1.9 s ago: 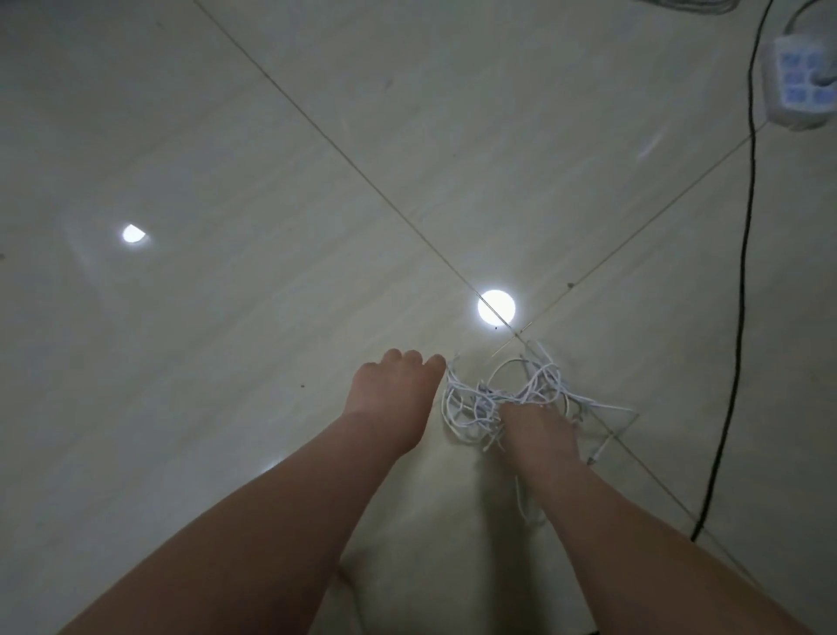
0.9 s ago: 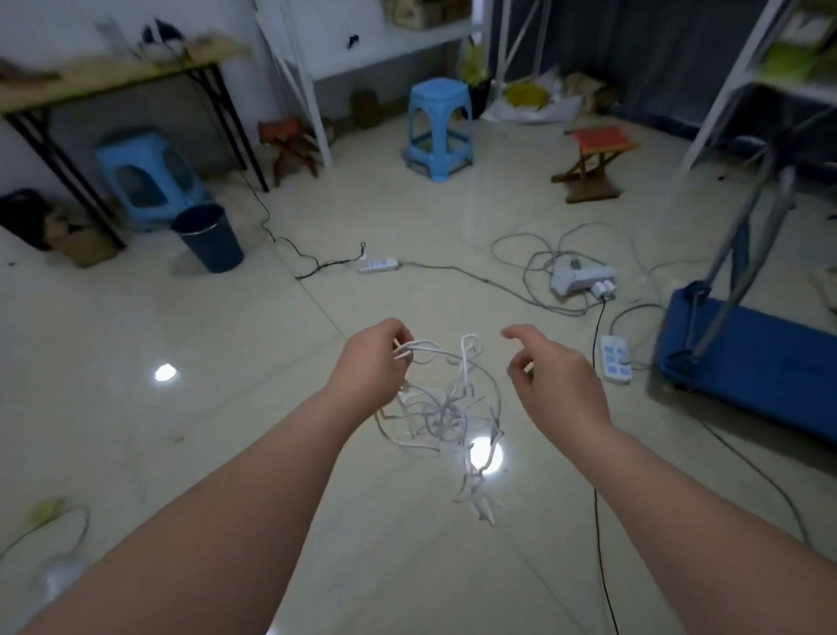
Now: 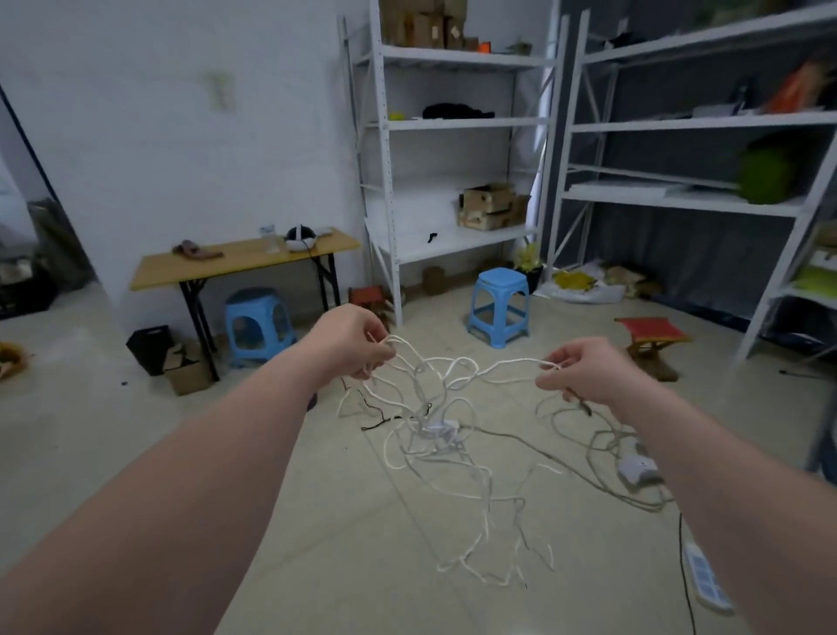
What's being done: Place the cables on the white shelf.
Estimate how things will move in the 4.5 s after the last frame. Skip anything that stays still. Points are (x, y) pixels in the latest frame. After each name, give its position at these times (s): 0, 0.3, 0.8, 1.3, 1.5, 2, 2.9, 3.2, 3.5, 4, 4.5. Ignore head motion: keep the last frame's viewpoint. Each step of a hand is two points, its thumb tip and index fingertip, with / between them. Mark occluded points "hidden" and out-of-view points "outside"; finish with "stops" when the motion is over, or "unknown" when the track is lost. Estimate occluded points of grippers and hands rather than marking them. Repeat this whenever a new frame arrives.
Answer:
bundle of tangled white cables: (442, 419) (390, 370) (432, 304) (490, 245) (487, 240) (455, 221) (464, 198) (477, 194) (473, 187) (454, 188) (445, 181)
left hand: (397, 351)/(392, 354) (416, 297)/(418, 297) (386, 259)/(385, 256) (498, 214)/(490, 215) (493, 207)/(488, 209) (453, 185)/(452, 187) (467, 173)/(467, 175) (457, 175)/(460, 175) (448, 166)/(451, 166) (450, 156)/(451, 157) (443, 170)/(440, 174)
right hand: (531, 383)/(540, 372) (400, 342)/(406, 319) (476, 250)/(472, 261) (494, 189)/(489, 193) (495, 191)/(489, 190) (456, 194)/(458, 193) (465, 181)/(469, 186) (498, 166)/(495, 167) (505, 178)/(502, 179) (457, 183)/(455, 185) (444, 173)/(443, 176)

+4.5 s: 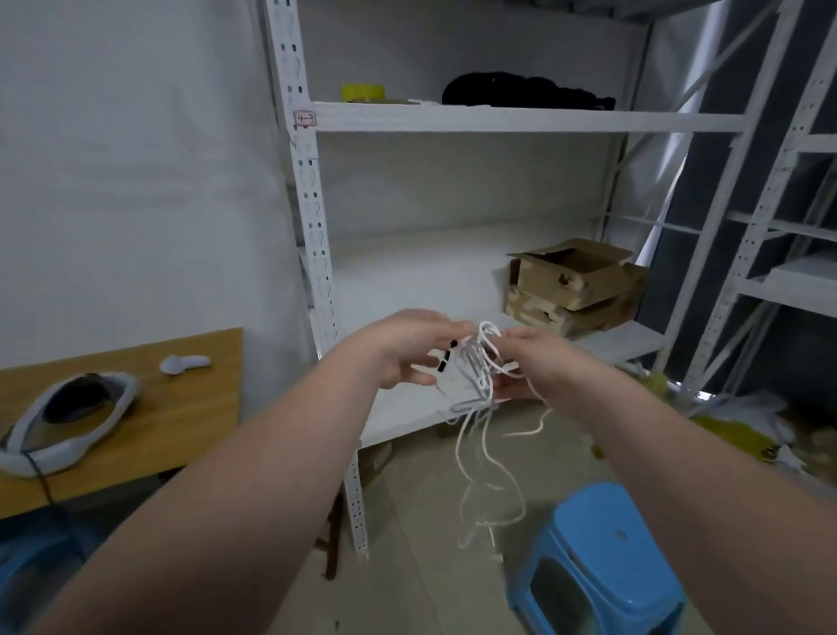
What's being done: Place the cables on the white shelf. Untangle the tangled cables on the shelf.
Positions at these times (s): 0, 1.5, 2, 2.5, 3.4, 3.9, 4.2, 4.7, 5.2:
bundle of tangled white cables: (481, 386) (471, 239) (467, 213) (453, 229) (474, 236) (469, 254) (479, 281) (488, 303) (488, 313)
left hand: (473, 329)/(458, 330) (441, 209)/(449, 204) (444, 197)/(434, 207) (450, 179)/(455, 182) (434, 229)/(432, 224) (461, 275)/(462, 276) (447, 278)/(452, 279) (482, 262)/(489, 264) (464, 255)/(473, 256)
right hand: (478, 339)/(474, 357) (508, 211)/(508, 217) (509, 203)/(505, 196) (480, 194)/(479, 193) (475, 214)/(478, 217) (479, 226)/(478, 229) (502, 258)/(505, 265) (488, 286)/(481, 273) (480, 287)/(477, 289)

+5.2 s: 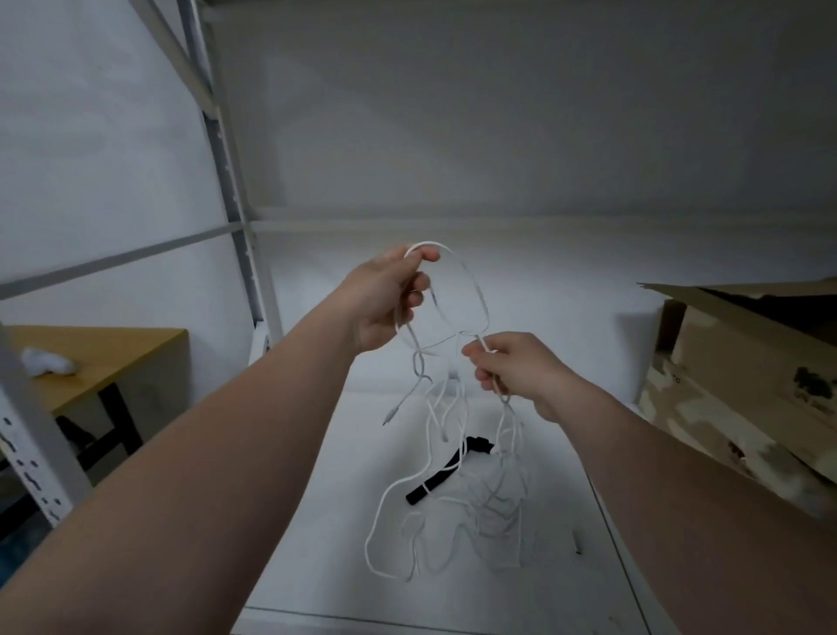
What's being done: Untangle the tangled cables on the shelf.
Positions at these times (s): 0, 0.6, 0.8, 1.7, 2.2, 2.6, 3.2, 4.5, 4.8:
bundle of tangled white cables: (460, 439) (496, 430) (508, 437) (487, 460) (497, 481) (495, 451) (492, 479) (445, 530) (416, 551)
left hand: (416, 257)/(434, 261) (361, 329)/(370, 343) (370, 324)/(381, 335) (484, 288)/(493, 298) (467, 397)/(473, 409) (469, 299)/(486, 316) (495, 342)/(475, 308) (330, 355)/(336, 351) (350, 444)/(357, 414)
right hand: (469, 354)/(464, 356) (589, 314)/(571, 329) (602, 326)/(588, 330) (472, 349)/(468, 353) (556, 342)/(562, 352) (489, 346)/(490, 356) (509, 344)/(512, 356) (435, 483)/(429, 484) (424, 545)/(419, 521)

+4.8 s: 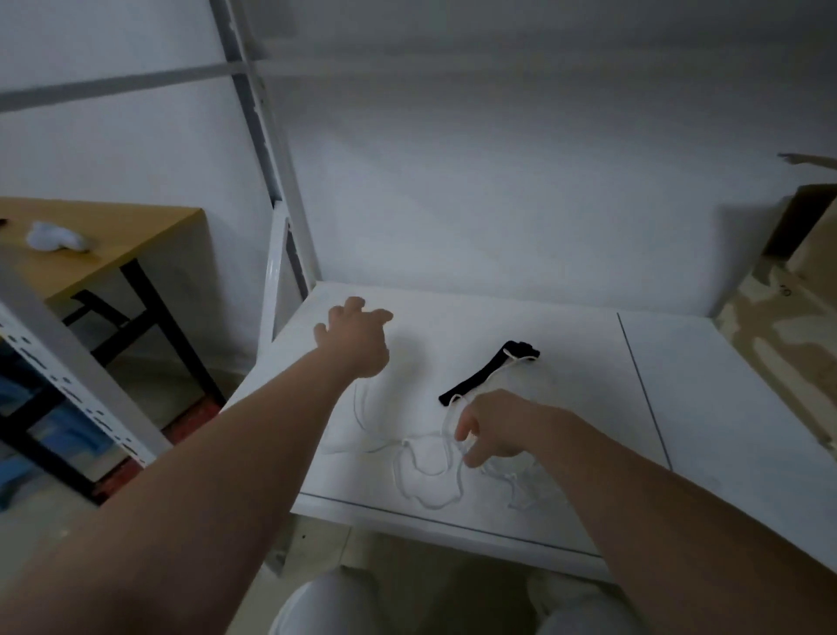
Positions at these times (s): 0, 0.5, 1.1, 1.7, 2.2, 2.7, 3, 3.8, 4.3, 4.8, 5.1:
bundle of tangled white cables: (451, 458) (444, 441) (553, 402) (588, 392) (659, 357) (595, 396) (602, 391) (615, 370) (629, 366) (619, 374) (610, 340)
left hand: (380, 342)/(388, 309) (404, 416)/(405, 424) (326, 259)/(336, 267) (562, 263)/(558, 281) (394, 232)/(406, 230) (617, 275)/(628, 246) (652, 249)/(645, 267) (411, 187)/(445, 166) (391, 267)/(389, 267) (621, 264)/(591, 267) (577, 197)/(547, 211)
right hand: (461, 455)/(455, 428) (488, 413)/(469, 393) (555, 319)/(557, 333) (562, 262)/(564, 279) (673, 233)/(651, 240) (620, 268)/(607, 257) (628, 258)/(613, 248) (736, 216)/(719, 236) (726, 181)/(702, 209) (698, 178)/(677, 212) (776, 213)/(769, 238)

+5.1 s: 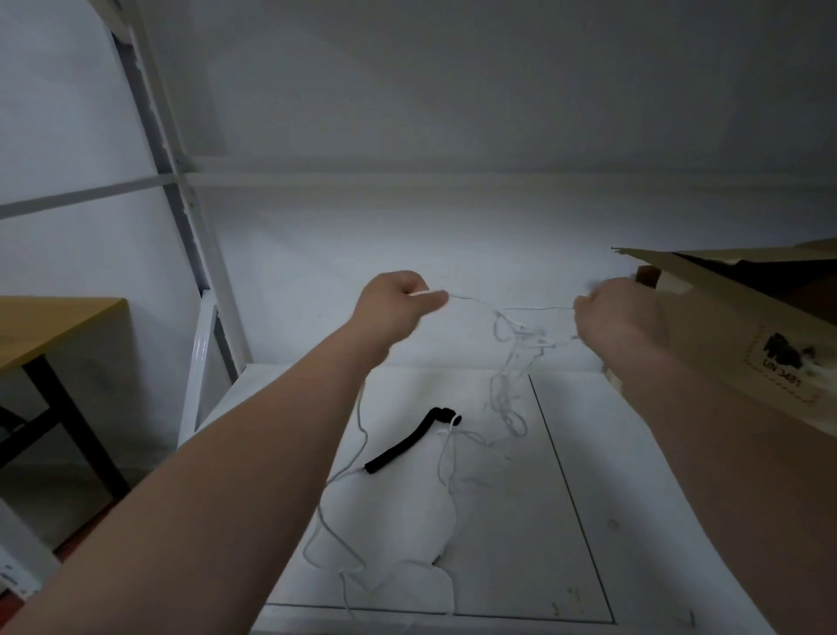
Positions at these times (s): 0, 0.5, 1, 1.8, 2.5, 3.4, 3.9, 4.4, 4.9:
bundle of tangled white cables: (490, 406) (498, 435) (496, 430) (478, 405) (500, 426) (510, 429) (508, 420) (498, 416) (477, 415)
left hand: (447, 294)/(421, 307) (366, 333)/(369, 327) (477, 371)/(476, 385) (443, 285)/(446, 302) (426, 275)/(438, 288) (439, 326)/(433, 299) (444, 298)/(454, 307) (368, 295)/(379, 297) (378, 327)/(388, 321)
right hand: (595, 299)/(597, 316) (566, 297)/(540, 298) (563, 289)/(538, 287) (547, 327)/(505, 302) (498, 344)/(480, 307) (513, 333)/(500, 333) (526, 327)/(512, 325) (504, 308)/(517, 324) (496, 299)/(500, 301)

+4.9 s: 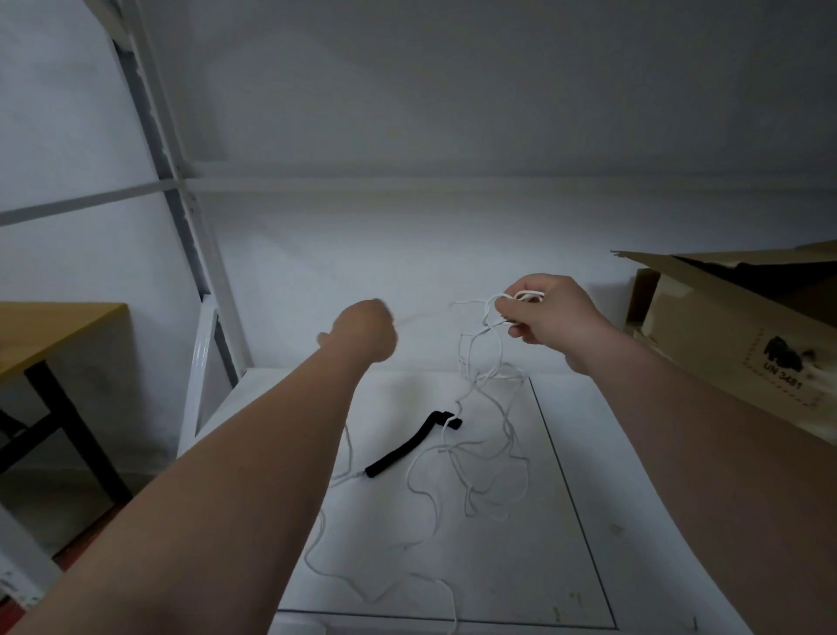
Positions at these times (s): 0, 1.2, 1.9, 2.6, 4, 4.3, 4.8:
bundle of tangled white cables: (477, 419) (501, 418) (459, 414) (472, 401) (494, 414) (490, 414) (487, 414)
left hand: (378, 331)/(387, 325) (478, 322)/(477, 322) (478, 310)/(478, 324) (460, 296)/(463, 308) (467, 328)/(475, 319) (468, 306)/(467, 324) (467, 334)/(466, 331)
right hand: (496, 303)/(500, 305) (472, 339)/(487, 328) (490, 315)/(491, 325) (503, 305)/(496, 314) (470, 305)/(479, 316) (470, 329)/(481, 324) (480, 331)/(474, 326)

